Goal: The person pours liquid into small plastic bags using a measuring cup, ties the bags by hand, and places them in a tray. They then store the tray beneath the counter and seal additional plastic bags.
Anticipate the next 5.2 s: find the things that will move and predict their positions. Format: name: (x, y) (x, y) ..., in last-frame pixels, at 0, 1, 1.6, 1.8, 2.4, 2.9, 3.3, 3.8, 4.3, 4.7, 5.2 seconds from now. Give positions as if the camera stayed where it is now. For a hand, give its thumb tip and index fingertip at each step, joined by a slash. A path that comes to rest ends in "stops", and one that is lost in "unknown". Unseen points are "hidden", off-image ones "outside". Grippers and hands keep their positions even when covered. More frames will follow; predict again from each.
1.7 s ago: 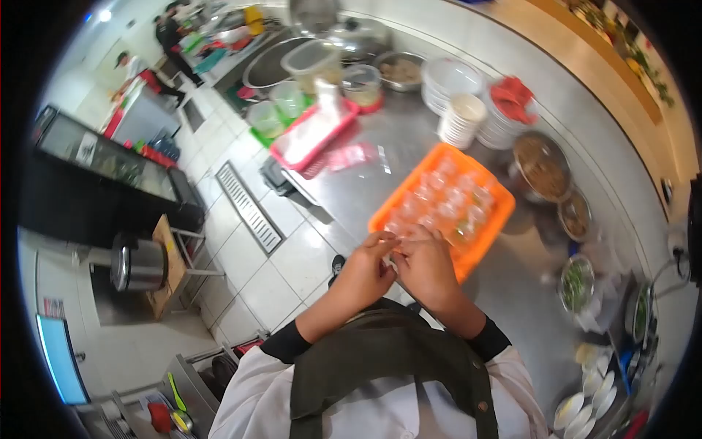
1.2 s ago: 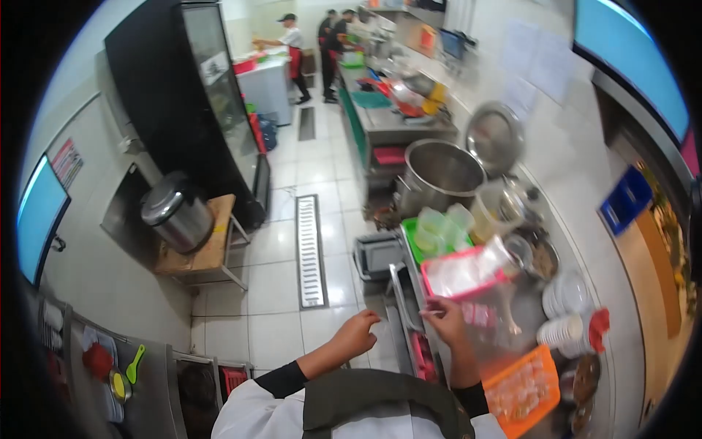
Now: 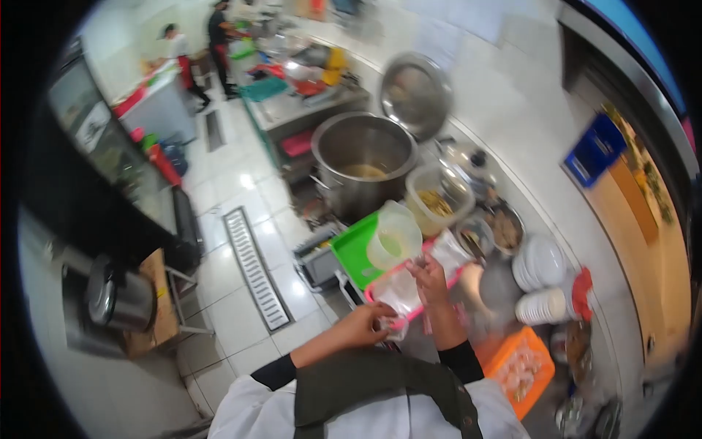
translucent plastic measuring cup: (394, 240) (462, 374) (463, 370) (465, 371) (467, 370) (467, 370) (469, 370) (469, 369) (489, 353) (437, 263) (362, 239)
small clear plastic bag: (389, 327) (455, 345) (455, 344) (455, 345) (453, 346) (451, 346) (451, 346) (450, 345) (445, 338) stops
left hand: (386, 333)/(397, 316) (445, 351)/(459, 341) (445, 351)/(461, 342) (445, 351)/(462, 342) (444, 349)/(461, 342) (443, 348)/(459, 343) (443, 348)/(456, 345) (442, 347)/(456, 344) (440, 341)/(452, 335) (443, 345)/(460, 334) (430, 345)/(444, 333)
right hand: (409, 266)/(414, 263) (461, 391)/(467, 389) (462, 384)/(471, 386) (464, 384)/(472, 387) (465, 383)/(473, 388) (464, 384)/(472, 391) (464, 384)/(473, 393) (464, 383)/(473, 389) (484, 378)/(491, 374) (444, 293)/(452, 283) (366, 257)/(367, 251)

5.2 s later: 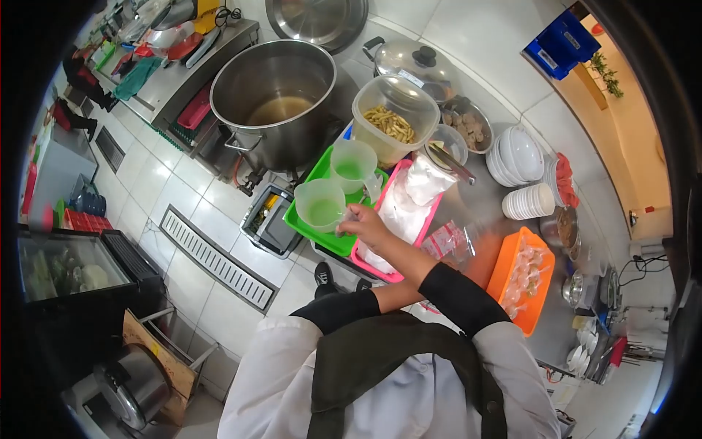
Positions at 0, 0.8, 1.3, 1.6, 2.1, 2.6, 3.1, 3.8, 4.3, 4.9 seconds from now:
small clear plastic bag: (456, 282) (456, 284) (466, 286) (469, 289) (473, 290) (474, 291) (474, 286) (478, 285) (460, 295) (464, 296)
left hand: (444, 288)/(453, 271) (451, 293)/(458, 277) (463, 280)/(459, 279) (468, 277)/(465, 273) (476, 279)/(479, 279) (477, 280)/(480, 277) (473, 296)/(489, 276) (480, 291)/(483, 283) (464, 287)/(456, 286) (472, 286)/(465, 284)
right hand: (338, 228)/(334, 219) (462, 289)/(461, 286) (475, 289)/(476, 284) (485, 292)/(487, 286) (483, 296)/(482, 281) (474, 299)/(484, 283) (481, 287)/(480, 286) (487, 286)/(487, 285) (469, 291)/(466, 290) (469, 296)/(468, 294)

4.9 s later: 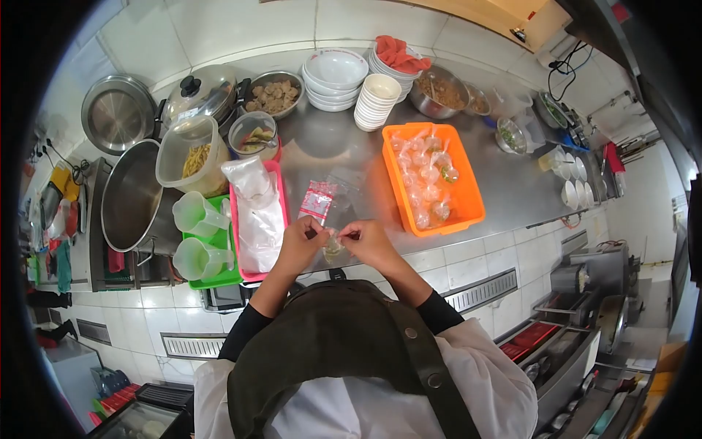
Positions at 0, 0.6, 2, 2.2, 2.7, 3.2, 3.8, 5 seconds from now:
translucent plastic measuring cup: (197, 259) (197, 259) (197, 259) (197, 259) (197, 259) (196, 258) (169, 247) (345, 247)
left hand: (330, 232)/(322, 234) (316, 230)/(326, 230) (311, 243)/(317, 232) (314, 246)/(321, 231) (321, 235)/(319, 216) (319, 239)/(310, 212) (318, 246)/(318, 229) (317, 251)/(322, 236)
right hand: (341, 240)/(341, 238) (343, 227)/(338, 228) (335, 238)/(321, 230) (334, 242)/(325, 234) (242, 249)/(232, 235) (218, 270)/(216, 261) (191, 258)/(185, 243) (364, 261)/(385, 255)

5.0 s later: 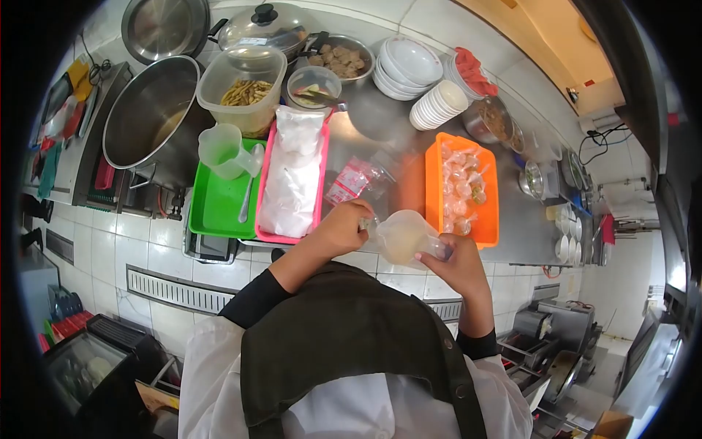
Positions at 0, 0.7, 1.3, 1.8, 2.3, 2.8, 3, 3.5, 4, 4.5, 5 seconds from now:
translucent plastic measuring cup: (405, 238) (411, 233) (240, 191) (205, 205) stops
small clear plastic bag: (369, 225) (365, 220) (359, 215) (358, 215) (356, 214) (367, 224) (371, 233) (362, 238) (364, 227) (386, 200) (399, 186)
left hand: (364, 232)/(372, 219) (360, 226)/(371, 212) (353, 219)/(357, 201) (352, 241)/(364, 217) (354, 223)/(360, 213) (353, 223)/(353, 214) (354, 226)/(360, 217) (362, 220)/(360, 220) (375, 229)/(380, 199) (375, 209)/(376, 199) (407, 202)/(410, 189)
right hand: (420, 257)/(438, 257) (434, 250)/(441, 250) (278, 217)/(269, 195) (226, 221)/(219, 213) (360, 223)/(356, 216) (382, 227)/(382, 225) (386, 229)/(385, 228) (385, 229)/(381, 223) (375, 218)/(373, 217) (403, 195)/(398, 196) (409, 175)/(405, 175)

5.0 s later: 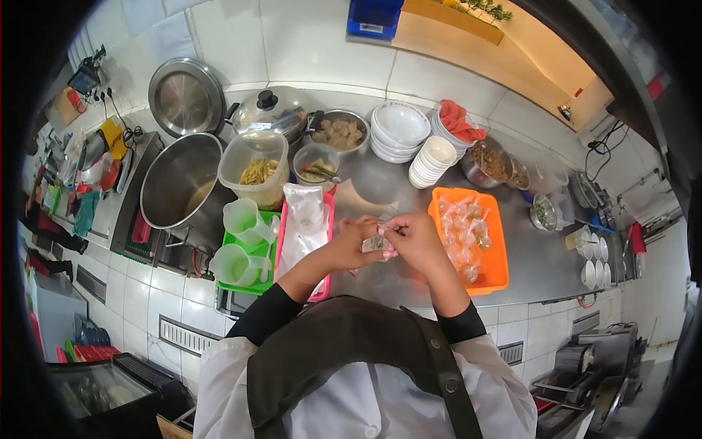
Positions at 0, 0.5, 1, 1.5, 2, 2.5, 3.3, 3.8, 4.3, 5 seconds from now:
small clear plastic bag: (376, 243) (381, 247) (381, 249) (381, 240) (383, 266) (383, 261) (378, 253) (386, 244) (381, 254) (382, 247)
left hand: (386, 256)/(389, 244) (378, 232)/(376, 228) (381, 238)/(377, 234) (380, 227)/(380, 221) (382, 258)/(383, 255) (386, 248)/(387, 245) (386, 265)/(392, 246) (379, 255)/(381, 248) (391, 264)/(393, 251) (375, 252)/(376, 252)
right hand: (382, 232)/(380, 233) (394, 231)/(389, 230) (392, 233)/(387, 235) (393, 228)/(391, 228) (392, 260)/(391, 258) (398, 253)/(395, 254) (382, 245)/(379, 246) (394, 237)/(390, 236) (389, 245)/(387, 246) (394, 243)/(393, 214)

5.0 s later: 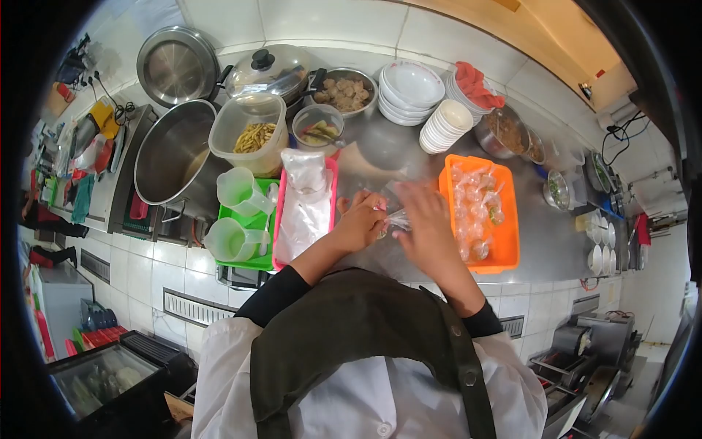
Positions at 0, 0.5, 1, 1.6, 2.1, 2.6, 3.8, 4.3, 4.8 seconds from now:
small clear plastic bag: (392, 224) (387, 242) (392, 222) (393, 209) (394, 200) (474, 197) (383, 253) (395, 254) (393, 251)
left hand: (383, 227)/(383, 227) (392, 243)/(391, 239) (391, 230)/(396, 220) (390, 199)/(404, 205) (391, 180)/(399, 183) (444, 199)/(444, 208) (385, 251)/(384, 249) (398, 247)/(395, 246) (391, 242)/(387, 240)
right hand: (406, 222)/(406, 188) (403, 245)/(403, 245) (399, 218)/(405, 228) (398, 220)/(403, 213) (396, 209)/(394, 209) (417, 185)/(410, 188) (394, 242)/(392, 239) (404, 245)/(402, 242) (399, 244)/(399, 234)

